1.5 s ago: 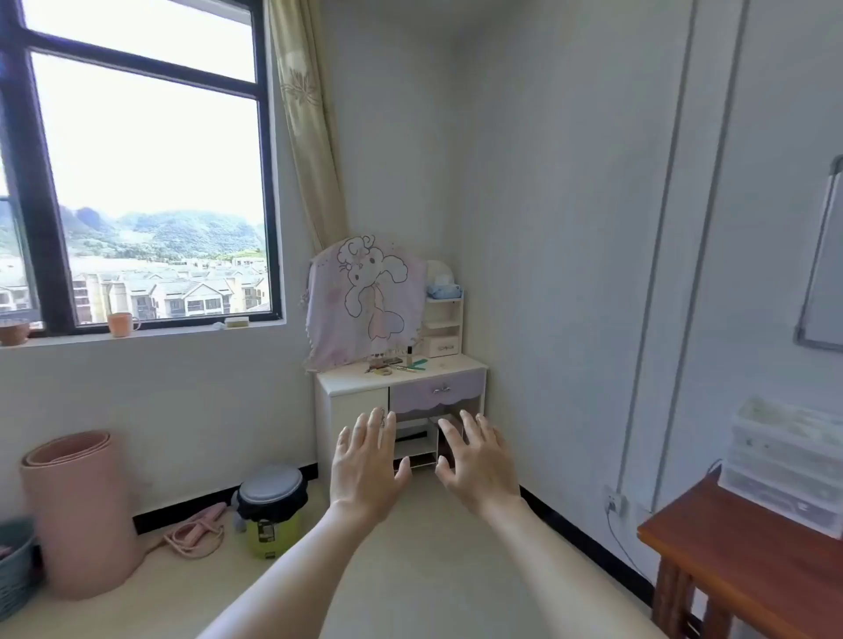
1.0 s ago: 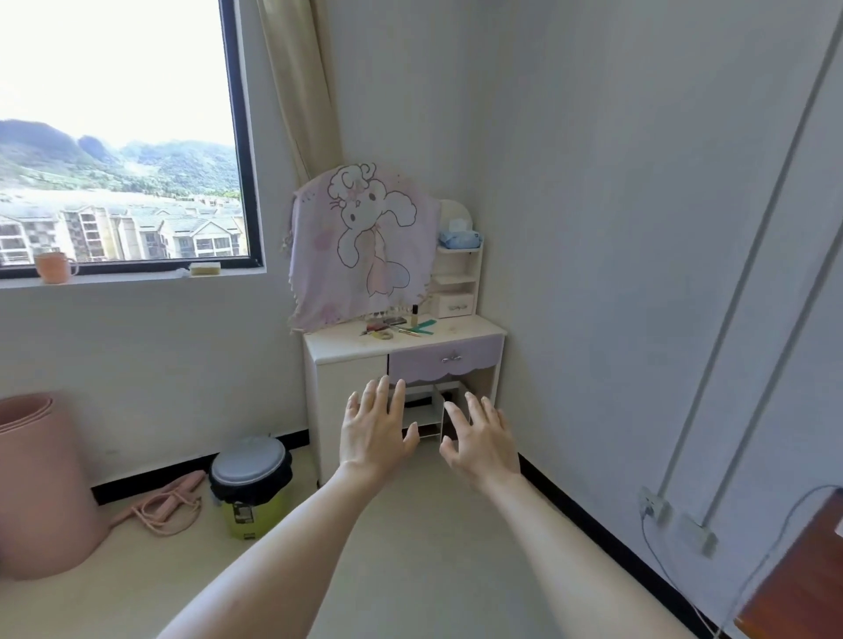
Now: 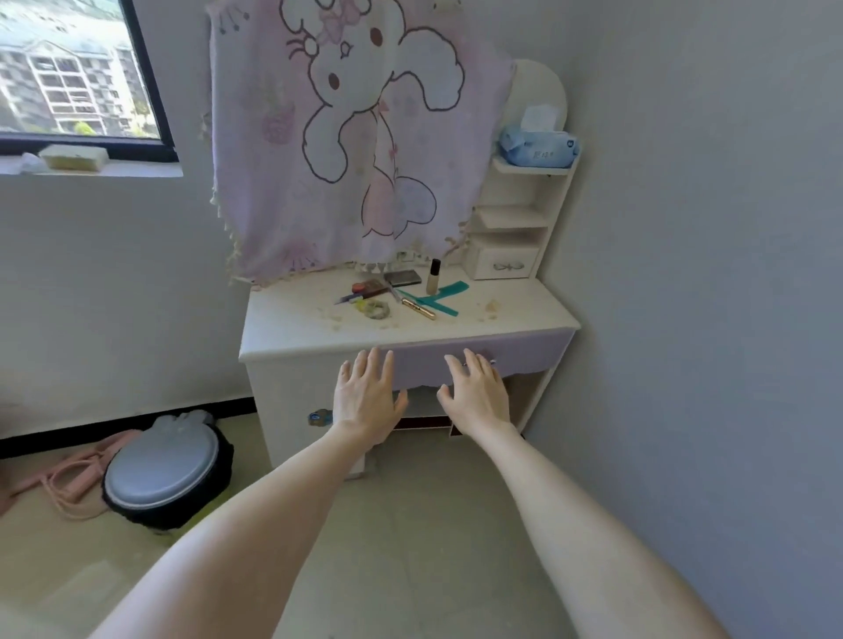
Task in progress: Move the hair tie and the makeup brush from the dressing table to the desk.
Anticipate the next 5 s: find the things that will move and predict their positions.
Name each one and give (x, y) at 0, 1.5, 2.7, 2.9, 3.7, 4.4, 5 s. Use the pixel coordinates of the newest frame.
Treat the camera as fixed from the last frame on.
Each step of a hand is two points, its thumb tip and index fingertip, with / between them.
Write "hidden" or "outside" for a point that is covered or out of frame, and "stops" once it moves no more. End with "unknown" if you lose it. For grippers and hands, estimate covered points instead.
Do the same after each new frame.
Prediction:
beige scrunchie and yellow hair tie: (374, 310) (382, 308) (454, 271) (525, 300) outside hidden hidden
gold and silver makeup brushes: (415, 306) (392, 287) (468, 284) (544, 321) outside hidden hidden
left hand: (407, 386)/(390, 345) (389, 322)/(374, 317) (451, 274)/(451, 269) (521, 302)/(523, 298) outside unknown
right hand: (443, 381)/(451, 351) (390, 295)/(395, 292) (467, 290)/(473, 299) (543, 329)/(547, 342) outside unknown

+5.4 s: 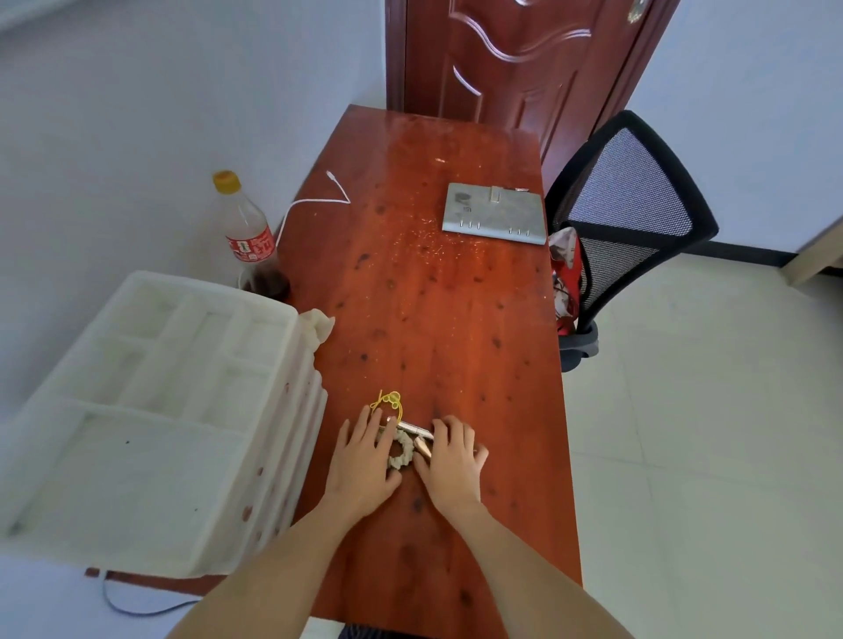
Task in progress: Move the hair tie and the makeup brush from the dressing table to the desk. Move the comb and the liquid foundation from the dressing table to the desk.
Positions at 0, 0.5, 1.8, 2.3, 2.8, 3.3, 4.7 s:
left hand: (392, 483)/(386, 433) (388, 466)/(381, 419) (365, 558)/(338, 507) unknown
right hand: (409, 473)/(431, 440) (439, 473)/(443, 448) (415, 521)/(398, 470) unknown

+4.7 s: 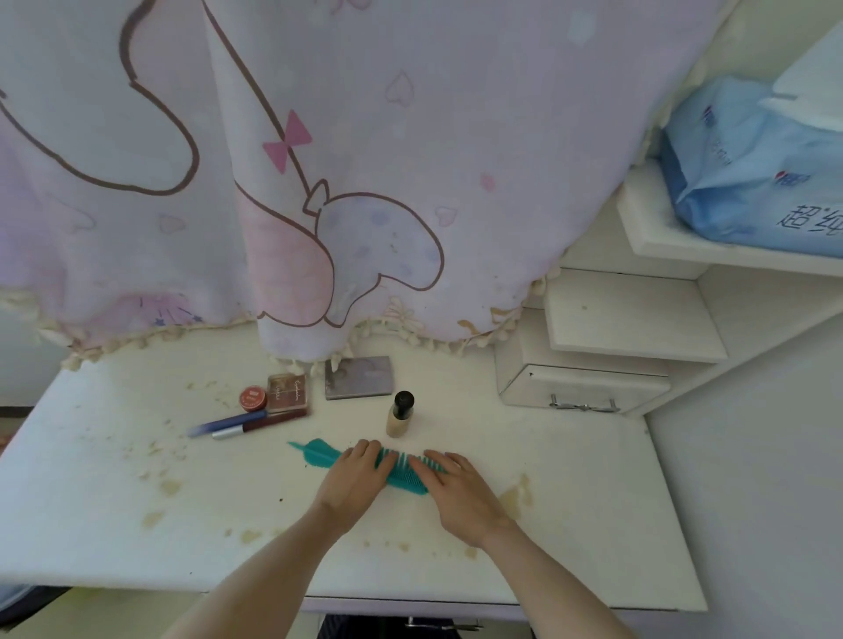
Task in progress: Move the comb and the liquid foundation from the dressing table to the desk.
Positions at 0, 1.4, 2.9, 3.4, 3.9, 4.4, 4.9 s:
teal combs: (385, 468) (347, 428) hidden hidden hidden hidden hidden
foundation bottle with black cap: (400, 414) (473, 387) hidden hidden hidden hidden hidden
left hand: (357, 517)/(378, 474) (334, 448)/(336, 427) unknown
right hand: (447, 506)/(417, 463) (444, 400)/(457, 396) unknown

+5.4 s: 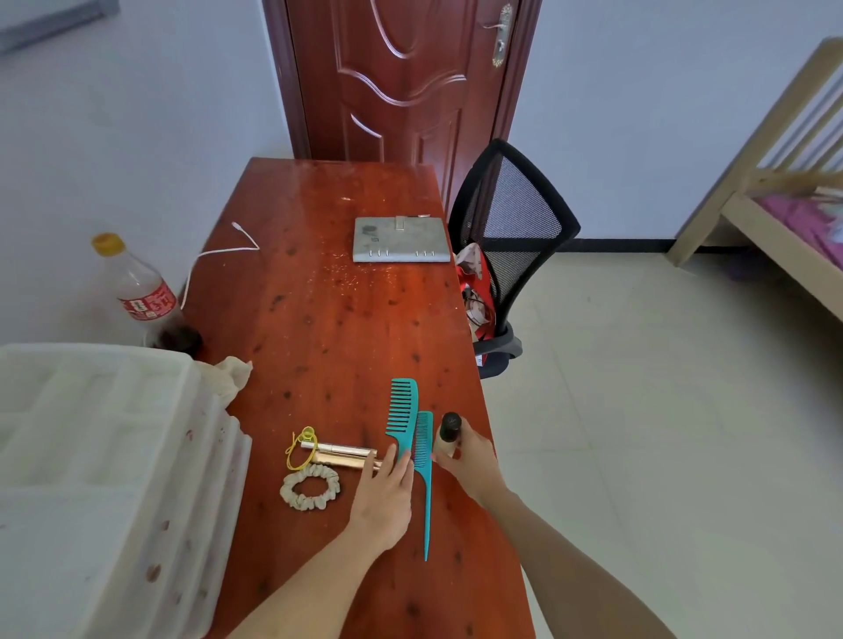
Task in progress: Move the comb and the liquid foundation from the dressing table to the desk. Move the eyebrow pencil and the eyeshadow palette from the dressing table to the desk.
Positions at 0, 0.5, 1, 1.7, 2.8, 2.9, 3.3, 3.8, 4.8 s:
teal combs: (410, 441) (393, 438) stops
foundation bottle with black cap: (448, 436) (433, 421) stops
left hand: (411, 489)/(412, 448) (425, 514)/(418, 459) (407, 485)/(400, 438) (373, 613)/(335, 545) unknown
right hand: (426, 450)/(439, 427) (414, 435)/(423, 412) (421, 452)/(436, 404) (404, 563)/(399, 499) unknown

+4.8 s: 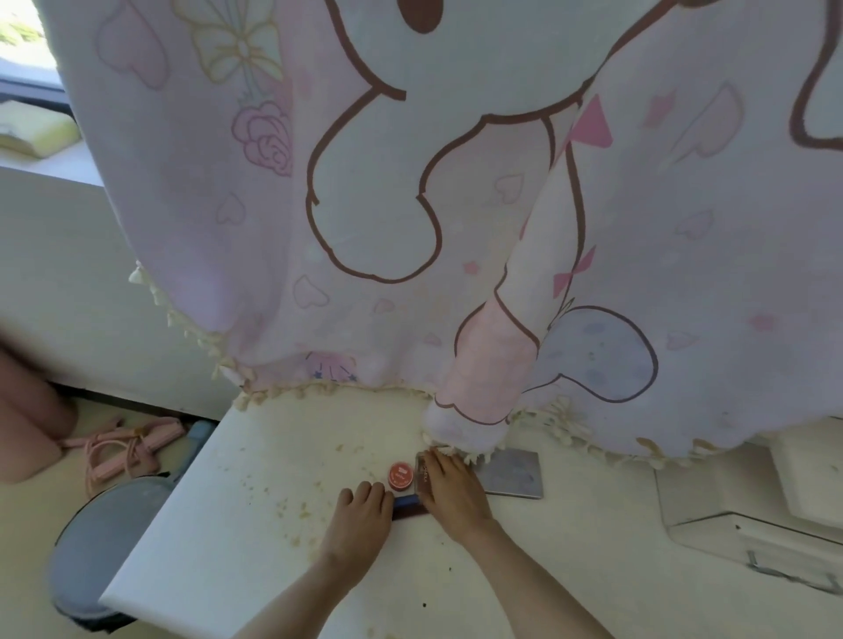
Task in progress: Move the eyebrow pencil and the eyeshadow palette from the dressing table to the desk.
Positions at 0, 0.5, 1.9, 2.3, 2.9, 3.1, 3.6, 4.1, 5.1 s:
blue and brown eyebrow pencils: (399, 505) (412, 528) hidden hidden hidden hidden hidden hidden hidden
small brown eyeshadow palette: (429, 473) (439, 497) hidden hidden hidden hidden hidden hidden hidden
left hand: (358, 549)/(369, 525) (375, 547)/(374, 545) unknown
right hand: (420, 519)/(425, 471) (430, 548)/(437, 492) unknown

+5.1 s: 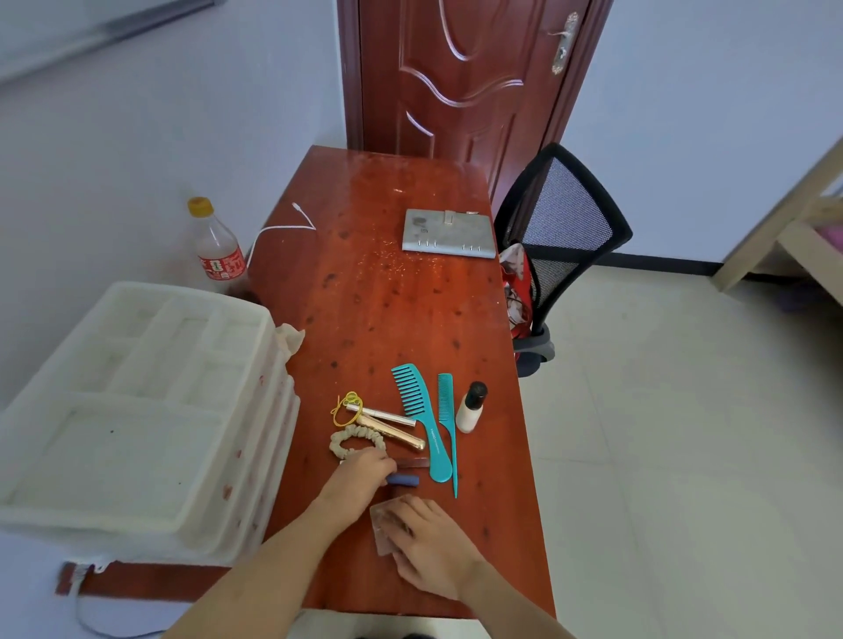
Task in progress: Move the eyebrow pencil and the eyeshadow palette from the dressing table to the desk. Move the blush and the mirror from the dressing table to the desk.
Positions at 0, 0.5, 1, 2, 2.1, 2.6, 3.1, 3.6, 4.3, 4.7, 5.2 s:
blue and brown eyebrow pencils: (398, 472) (384, 462) (384, 462) hidden hidden hidden hidden hidden hidden hidden hidden
small brown eyeshadow palette: (390, 526) (382, 496) (382, 496) hidden hidden hidden hidden hidden hidden hidden hidden
left hand: (386, 471)/(395, 465) (360, 506)/(360, 480) (357, 551)/(359, 482) unknown
right hand: (392, 555)/(380, 526) (384, 516)/(380, 494) (383, 518)/(381, 484) unknown

